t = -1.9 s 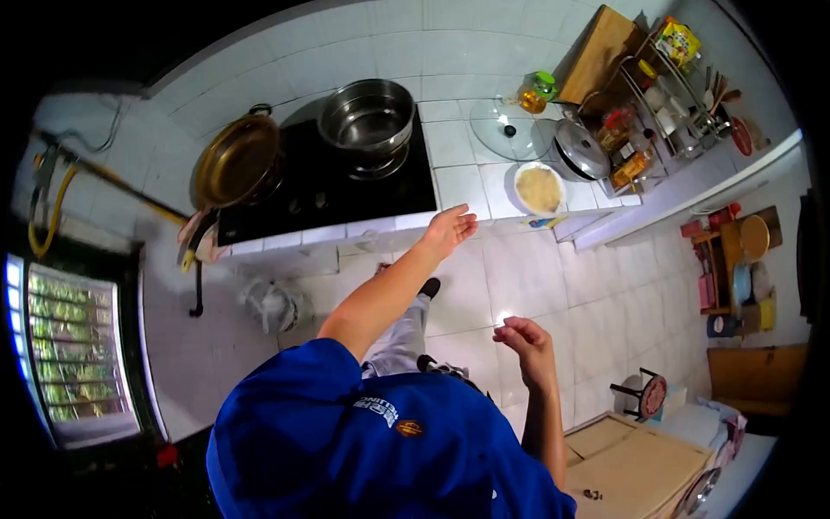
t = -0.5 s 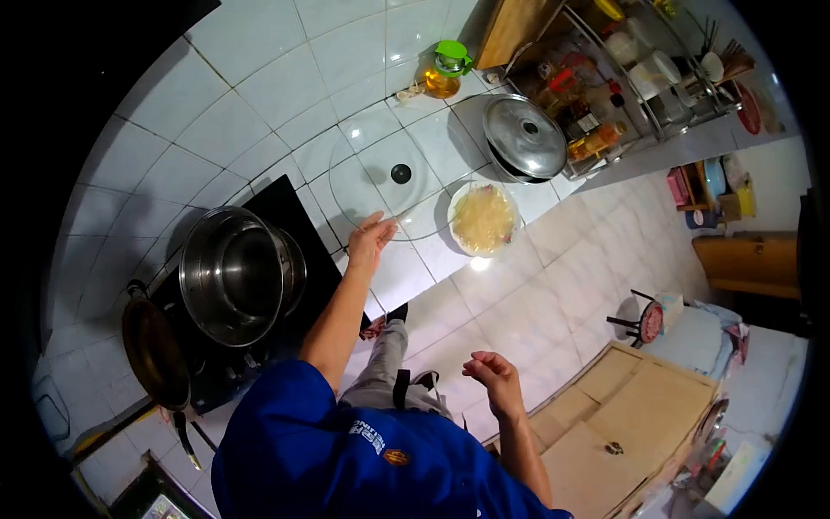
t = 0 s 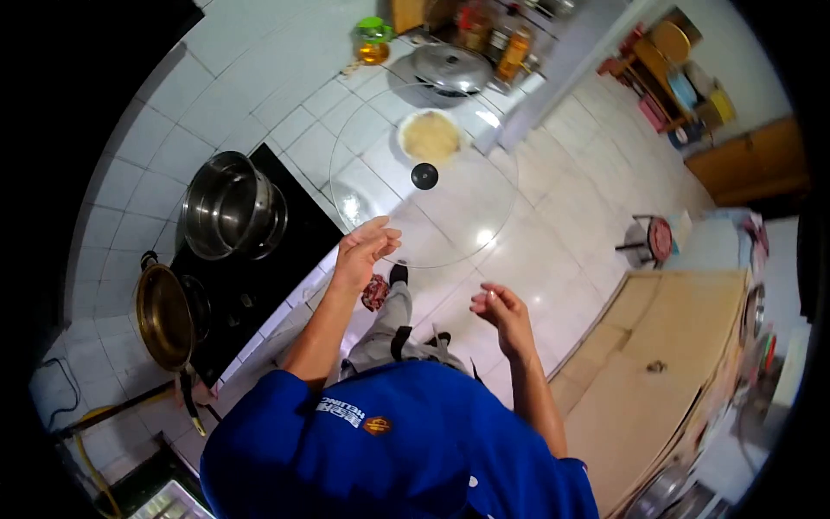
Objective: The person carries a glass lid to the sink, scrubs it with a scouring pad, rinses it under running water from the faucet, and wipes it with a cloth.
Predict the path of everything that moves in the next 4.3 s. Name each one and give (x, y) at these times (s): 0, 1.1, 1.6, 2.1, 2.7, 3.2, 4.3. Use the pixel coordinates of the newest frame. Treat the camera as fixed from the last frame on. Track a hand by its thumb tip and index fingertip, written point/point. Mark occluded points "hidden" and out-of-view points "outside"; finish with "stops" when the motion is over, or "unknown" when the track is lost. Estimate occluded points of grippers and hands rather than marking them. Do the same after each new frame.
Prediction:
glass lid with black knob: (424, 175) outside outside outside outside outside outside
left hand: (381, 238)/(385, 220) outside outside outside outside outside outside
right hand: (489, 293)/(482, 287) outside outside outside outside outside outside

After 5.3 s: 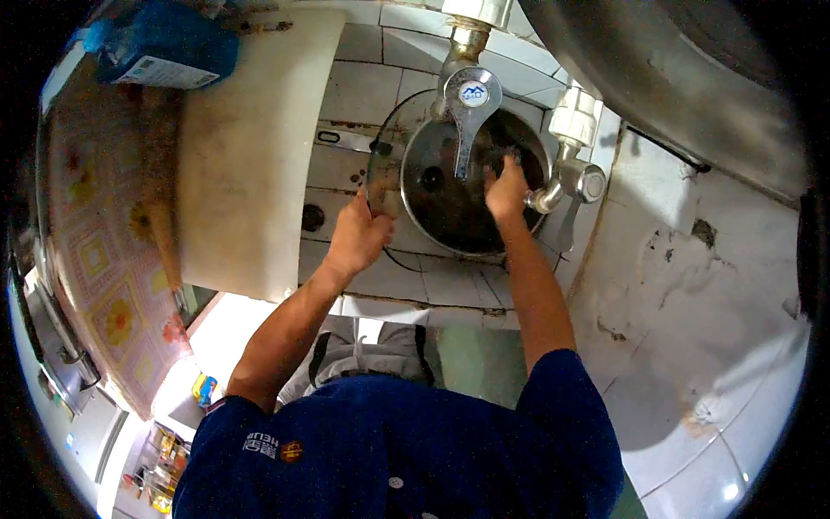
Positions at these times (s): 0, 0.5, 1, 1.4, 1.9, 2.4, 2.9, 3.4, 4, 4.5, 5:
glass lid with black knob: (436, 178) (434, 178) (434, 181) (436, 178) (433, 181) (428, 182) (432, 181) (436, 189) (440, 200) stops
steel wool scouring pad: (503, 162) (521, 178) (447, 216) (471, 209) (490, 182) (509, 201) (492, 236) (490, 245) (516, 233) (514, 233) (515, 243)
left hand: (383, 217)/(385, 186) (375, 214)/(370, 186) (382, 218)/(380, 189) (377, 205)/(375, 181) (375, 209)/(377, 176) (362, 201)/(376, 168) (368, 225)/(360, 172) (377, 242)/(361, 178) (370, 225)/(374, 164) (373, 235)/(372, 169) (364, 238)/(360, 181)
right hand: (486, 167)/(496, 157) (480, 177)/(484, 171) (447, 220)/(450, 204) (472, 208)/(482, 198) (486, 176)/(488, 174) (502, 187)/(503, 177) (485, 220)/(487, 211) (487, 227)/(490, 222) (507, 219)/(509, 210) (504, 221)/(510, 213) (509, 228)/(511, 217)

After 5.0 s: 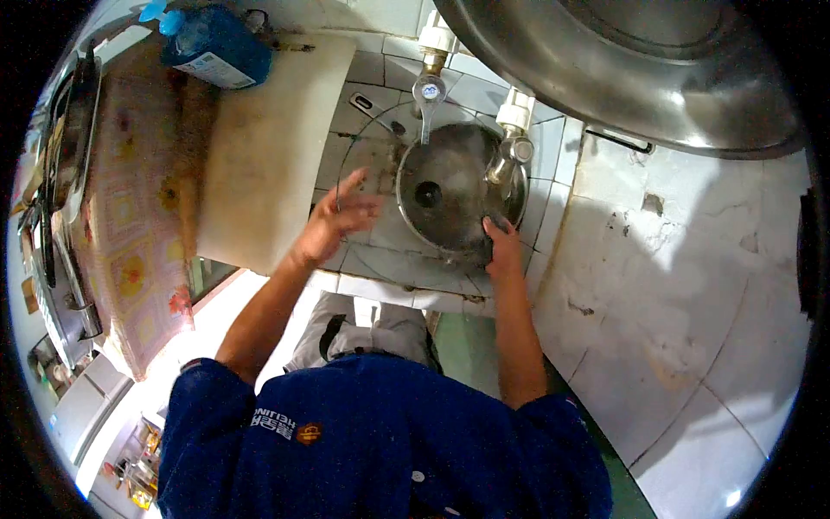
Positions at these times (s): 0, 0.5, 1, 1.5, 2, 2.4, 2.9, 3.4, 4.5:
steel wool scouring pad: (490, 232) (474, 249) (484, 248) (477, 251) (480, 256) (481, 252) (475, 255) (490, 246) (410, 135)
left hand: (361, 212)/(361, 172) (374, 229)/(363, 186) (364, 234)/(360, 192) (364, 233)/(354, 180) (358, 232)/(363, 193) (368, 250)/(363, 200) (373, 238)/(363, 188) (369, 236)/(359, 191) (377, 243)/(374, 193)
right hand: (482, 217)/(488, 213) (479, 228)/(478, 224) (484, 230)/(484, 224) (474, 231)/(474, 229) (483, 231)/(482, 227) (481, 233)/(483, 227) (471, 238)/(478, 232) (484, 229)/(494, 225) (410, 160)/(411, 127)

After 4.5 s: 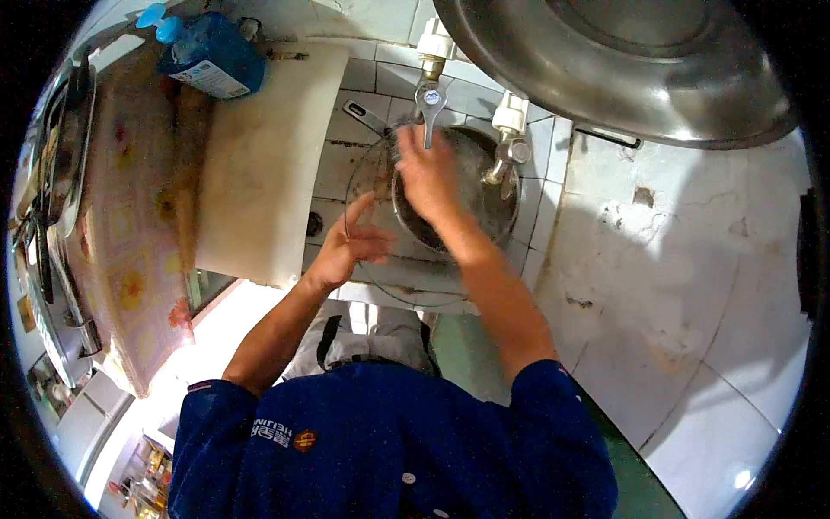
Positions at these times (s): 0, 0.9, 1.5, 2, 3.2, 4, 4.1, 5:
glass lid with black knob: (432, 211) (434, 209) (413, 191) (417, 207) (426, 239) (410, 235) (403, 240) (376, 235)
steel wool scouring pad: (406, 140) (386, 155) (476, 238) (491, 179) (467, 158) (487, 221) (477, 237) (421, 279)
left hand: (378, 247)/(372, 199) (380, 244)/(372, 193) (357, 240)/(347, 186) (349, 233)/(356, 183) (364, 223)/(380, 196) (344, 216)/(358, 198) (330, 200)/(352, 194) (347, 256)/(347, 234)
right hand: (406, 165)/(407, 132) (383, 177)/(386, 149) (464, 234)/(482, 228) (482, 179)/(490, 160) (450, 173)/(467, 151) (477, 224)/(477, 205) (466, 238)/(463, 216) (409, 264)/(398, 252)

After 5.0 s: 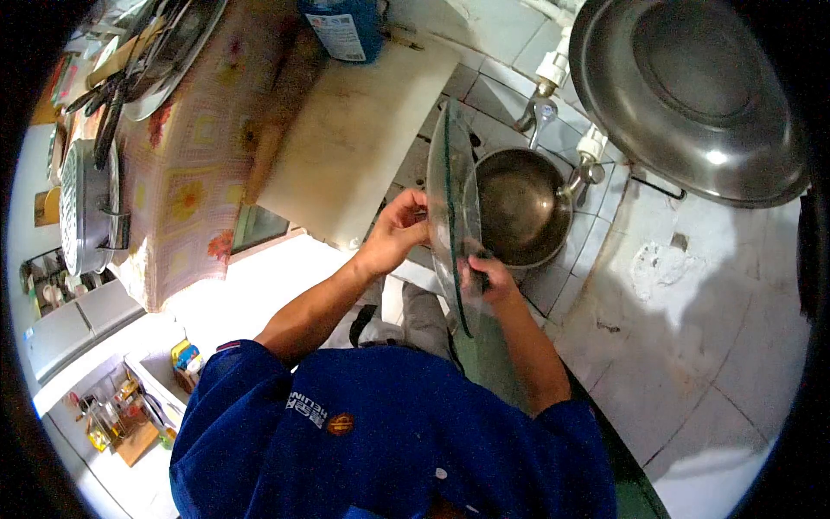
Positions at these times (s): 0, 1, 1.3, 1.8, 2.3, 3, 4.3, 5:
glass lid with black knob: (454, 218) (369, 161) (345, 164) (338, 159) (333, 161) (333, 162) (344, 164) (341, 166)
steel wool scouring pad: (477, 272) (455, 259) (459, 216) (372, 139) (322, 103) (301, 110) (361, 207) (347, 215)
left hand: (433, 224)/(437, 206) (355, 170)/(346, 155) (347, 170)/(342, 154) (342, 174)/(334, 143) (331, 183)/(319, 152) (330, 183)/(324, 158) (325, 182)/(331, 147) (309, 170)/(349, 150)
right hand: (471, 256)/(461, 244) (461, 227)/(445, 228) (474, 190)/(472, 183) (378, 176)/(378, 137) (320, 120)/(327, 111) (302, 119)/(311, 108) (364, 223)/(366, 210) (340, 225)/(348, 208)

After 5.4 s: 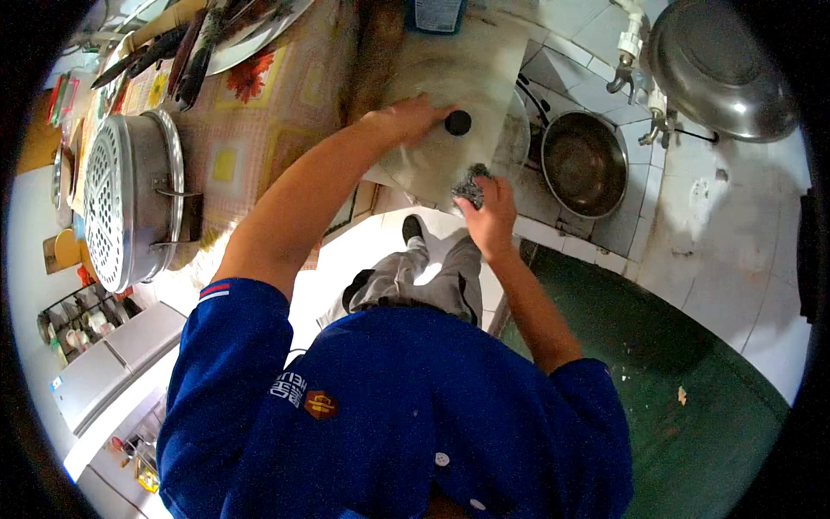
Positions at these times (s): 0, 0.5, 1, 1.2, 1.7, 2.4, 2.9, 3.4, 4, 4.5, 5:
glass lid with black knob: (454, 127) (455, 126) (460, 125) (458, 125) (456, 123) (436, 130) (436, 117) (450, 123) stops
steel wool scouring pad: (472, 186) (508, 170) (529, 121) (488, 112) (469, 67) (396, 83) (425, 81) (380, 127) (396, 131) (425, 144) (486, 118)
left hand: (421, 132)/(453, 111) (426, 140)/(454, 109) (439, 162)/(459, 109) (436, 157)/(453, 106) (438, 167)/(441, 129) (437, 176)/(433, 145) (352, 164)/(357, 132) (360, 115)/(362, 102) (395, 108)/(414, 99) (420, 109)/(417, 102) (427, 151)/(428, 102)
right hand: (457, 196)/(462, 178) (494, 173)/(515, 159) (524, 119)/(539, 111) (489, 134)/(490, 114) (471, 75)/(472, 54) (397, 96)/(395, 82) (431, 98)/(429, 76) (397, 146)/(386, 127) (397, 138)/(383, 114) (430, 168)/(431, 148) (489, 131)/(498, 113)

